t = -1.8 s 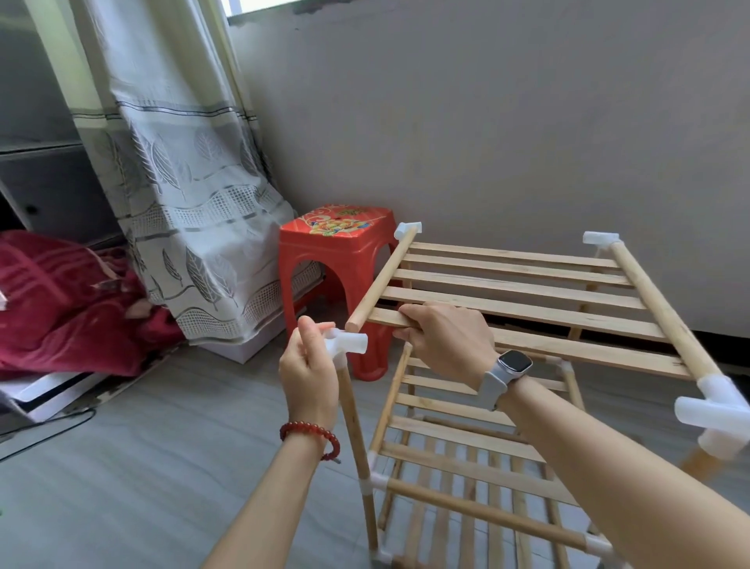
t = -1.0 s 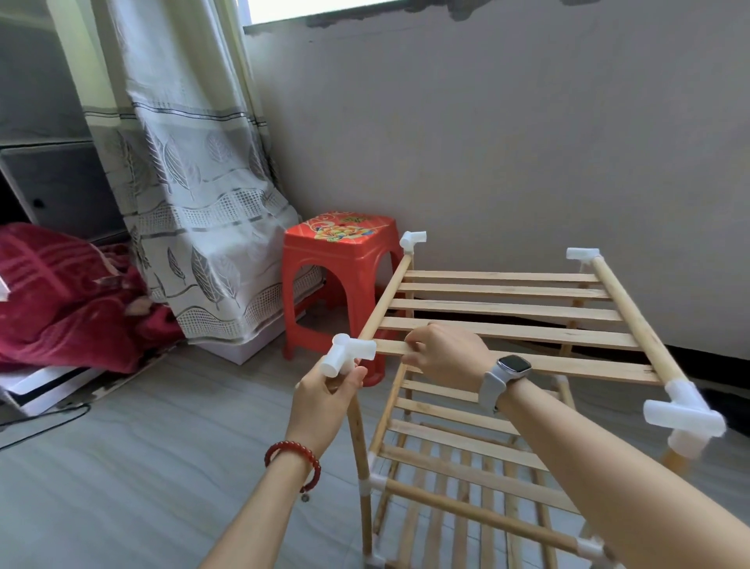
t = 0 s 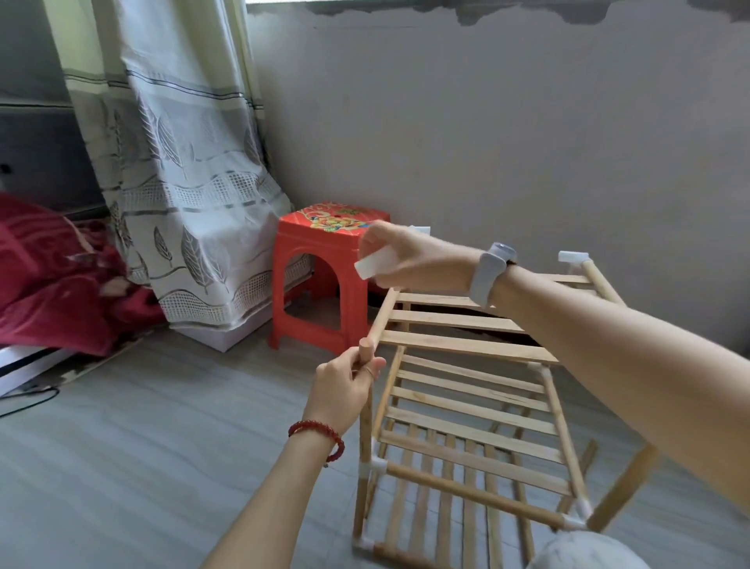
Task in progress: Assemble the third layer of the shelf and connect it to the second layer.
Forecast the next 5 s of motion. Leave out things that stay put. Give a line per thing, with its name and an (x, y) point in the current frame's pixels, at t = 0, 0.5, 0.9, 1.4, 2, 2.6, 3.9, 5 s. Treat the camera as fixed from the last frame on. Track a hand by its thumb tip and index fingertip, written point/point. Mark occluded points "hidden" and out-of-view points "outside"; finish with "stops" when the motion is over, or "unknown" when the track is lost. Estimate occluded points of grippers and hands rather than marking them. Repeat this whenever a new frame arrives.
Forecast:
wooden slatted shelf rack: (480, 399) (498, 393) (497, 393) (495, 387) (504, 386) (509, 382) (512, 380) (518, 386)
white plastic corner connector: (375, 263) (367, 315) (371, 322) (371, 323) (378, 322) (375, 326) (384, 324) outside
left hand: (379, 355)/(376, 366) (371, 369)/(376, 367) (364, 366)/(373, 362) (363, 315)/(360, 292) (372, 312)/(374, 310) (367, 315)/(381, 302) (363, 297)/(367, 306) (356, 305)/(358, 261)
right hand: (405, 303)/(404, 301) (378, 319)/(346, 309) (374, 324)/(346, 320) (384, 319)/(357, 290) (398, 351)/(391, 326) (404, 314)/(402, 303) (408, 304)/(401, 293) (496, 351)/(511, 375)

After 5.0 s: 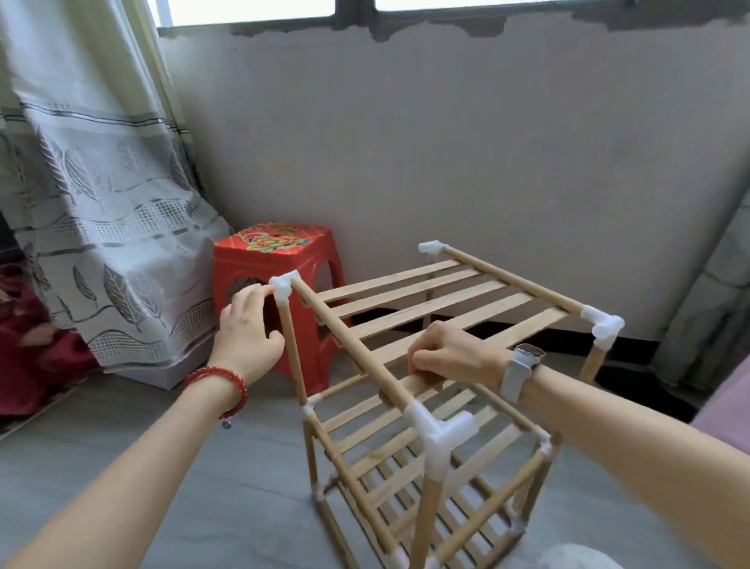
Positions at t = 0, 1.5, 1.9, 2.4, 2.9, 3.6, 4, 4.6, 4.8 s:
wooden slatted shelf rack: (428, 393) (435, 400) (436, 403) (437, 403) (442, 399) (447, 401) (425, 390) (350, 403) (343, 407)
white plastic corner connector: (439, 434) (439, 434) (439, 434) (439, 434) (439, 434) (618, 362) (569, 358) (363, 390) (355, 391)
left hand: (270, 329)/(270, 284) (314, 353)/(328, 353) (331, 362)/(343, 349) (336, 320)/(346, 329) (336, 325)/(350, 332) (342, 318)/(346, 327) (309, 309)/(318, 323) (300, 324)/(304, 320) (315, 352)/(332, 360)
right hand: (407, 360)/(420, 383) (355, 349)/(365, 346) (359, 357)/(364, 349) (404, 324)/(416, 343) (432, 318)/(454, 360) (599, 315)/(586, 326) (553, 325)/(531, 328) (368, 338)/(360, 392) (368, 342)/(356, 402)

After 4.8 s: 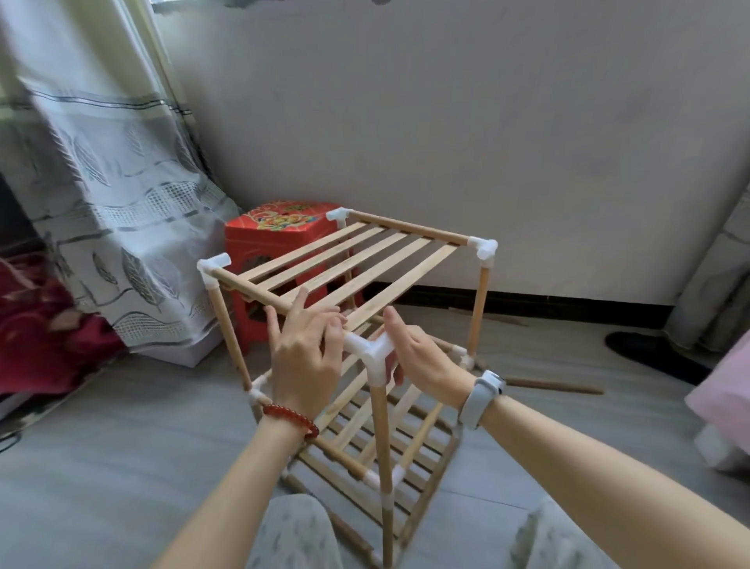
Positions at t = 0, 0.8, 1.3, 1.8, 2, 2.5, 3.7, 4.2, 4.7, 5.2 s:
wooden slatted shelf rack: (361, 370) (356, 364) (354, 348) stops
white plastic corner connector: (373, 352) (271, 338) stops
round wooden rod: (548, 386) (548, 386) (548, 386) (548, 386) (548, 386) (544, 389) (525, 336) (561, 387) (569, 420) (597, 390)
round wooden rod: (495, 317) (495, 317) (495, 317) (495, 317) (495, 317) (495, 317) (506, 316) (538, 357) (554, 402) (573, 384)
left hand: (332, 319)/(349, 327) (271, 315)/(286, 329) (477, 355)/(480, 351) (520, 360)/(523, 349) (508, 372)/(507, 359) (494, 358)/(494, 346) (513, 346)/(497, 336) (513, 376)/(505, 362) (516, 391)/(513, 376) (532, 365)/(534, 355)
right hand: (382, 308)/(374, 365) (435, 346)/(427, 360) (531, 382)/(529, 400) (582, 389)/(570, 378) (572, 388)/(562, 373) (560, 396)/(552, 389) (530, 330)/(525, 333) (570, 387)/(561, 382) (590, 434)/(581, 424) (626, 411)/(618, 406)

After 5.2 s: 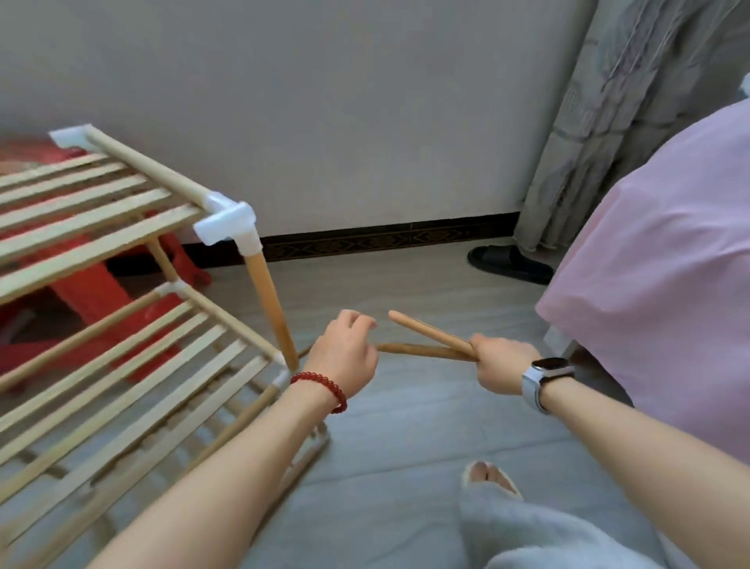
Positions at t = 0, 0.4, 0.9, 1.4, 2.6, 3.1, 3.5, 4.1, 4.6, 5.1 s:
wooden slatted shelf rack: (129, 352) (129, 352) (129, 352) (129, 352) (121, 389) (121, 391) (123, 383) (118, 396) (73, 402) (74, 400)
round wooden rod: (451, 341) (356, 364) (165, 428) (139, 422) outside outside outside outside outside outside
round wooden rod: (422, 351) (323, 373) (157, 410) (171, 422) (141, 437) stops
left hand: (372, 338)/(375, 320) (150, 409)/(168, 385) (10, 472)/(26, 430) outside outside unknown
right hand: (482, 360)/(474, 353) (405, 382)/(394, 382) (190, 427)/(178, 412) (127, 423)/(130, 414) outside outside outside outside (110, 237)/(97, 284) (101, 255)/(125, 279)

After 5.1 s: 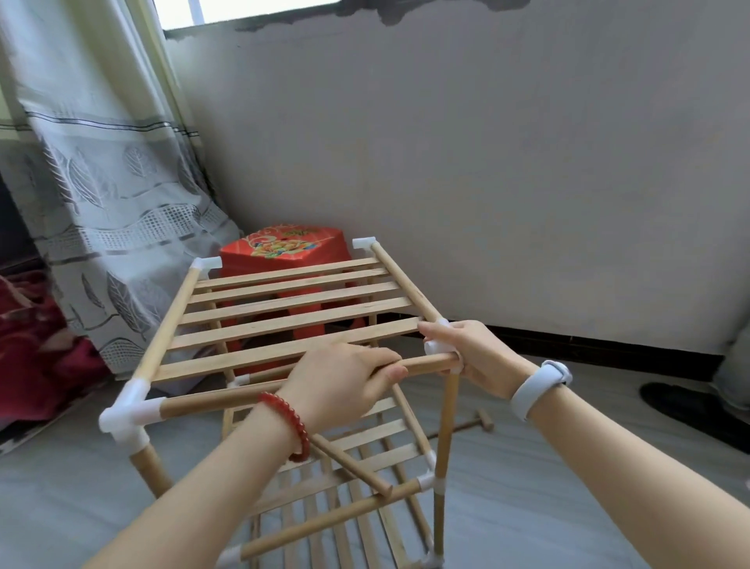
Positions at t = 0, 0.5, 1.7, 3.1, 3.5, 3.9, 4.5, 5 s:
wooden slatted shelf rack: (311, 405) (302, 386) (307, 403) (225, 427) (205, 436) (195, 428) (201, 422) (191, 424)
round wooden rod: (307, 386) (319, 382) (297, 381) (66, 386) (19, 389) (13, 381) (13, 381) (57, 371)
left hand: (406, 358)/(408, 359) (408, 325)/(430, 298) (431, 353)/(420, 355) (100, 389)/(141, 394) (23, 422)/(90, 428) outside/(73, 419) outside/(27, 392) (67, 352)/(65, 372)
right hand: (413, 327)/(419, 344) (429, 332)/(422, 349) (446, 311)/(435, 344) (174, 422)/(176, 412) (107, 426)/(134, 414) (114, 421)/(125, 412) (129, 415)/(130, 405) outside/(65, 438)

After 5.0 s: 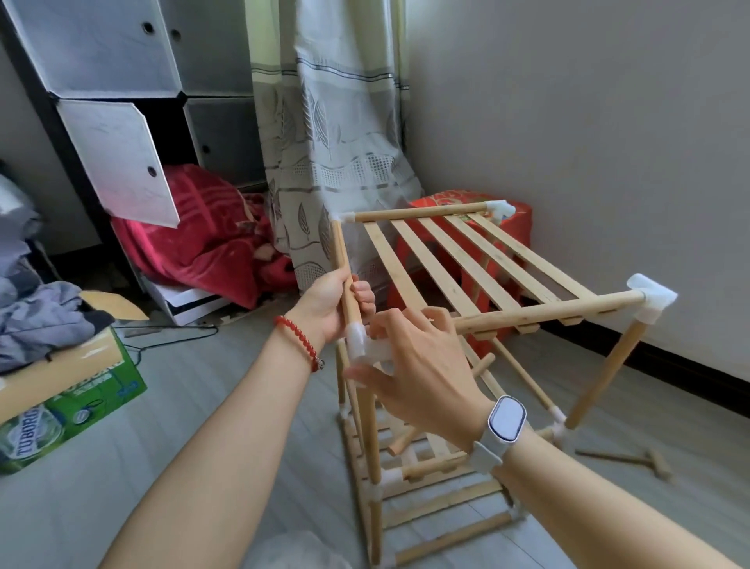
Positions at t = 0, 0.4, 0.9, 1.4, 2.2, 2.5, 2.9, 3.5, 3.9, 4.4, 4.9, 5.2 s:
wooden slatted shelf rack: (457, 358) (450, 369) (465, 390) (463, 378) (506, 386) (509, 387) (512, 389) (490, 385) (484, 383) (485, 378) (478, 378) (470, 372)
round wooden rod: (347, 277) (374, 300) (393, 322) (394, 315) (413, 322) (402, 316) (362, 271) stops
round wooden rod: (443, 402) (443, 402) (443, 402) (443, 402) (443, 402) (443, 402) (443, 402) (443, 402) (443, 402) (443, 402) (443, 402) (459, 419)
left hand: (350, 264)/(354, 280) (383, 283)/(395, 294) (390, 285)/(402, 321) (401, 287)/(418, 314) (500, 359)/(480, 382) (457, 353)/(452, 376) (372, 328)/(379, 332) (335, 315)/(350, 299) (325, 311)/(340, 294) (344, 302)/(365, 325) (331, 295)/(359, 319) (326, 303)/(357, 320)
right hand: (340, 361)/(373, 334) (457, 334)/(439, 338) (542, 339)/(500, 341) (530, 315)/(497, 322) (536, 327)/(526, 354) (514, 334)/(503, 355) (446, 340)/(449, 356) (400, 349)/(413, 356) (389, 340)/(398, 345) (405, 340)/(404, 325) (455, 434)/(426, 406) (439, 441)/(418, 415)

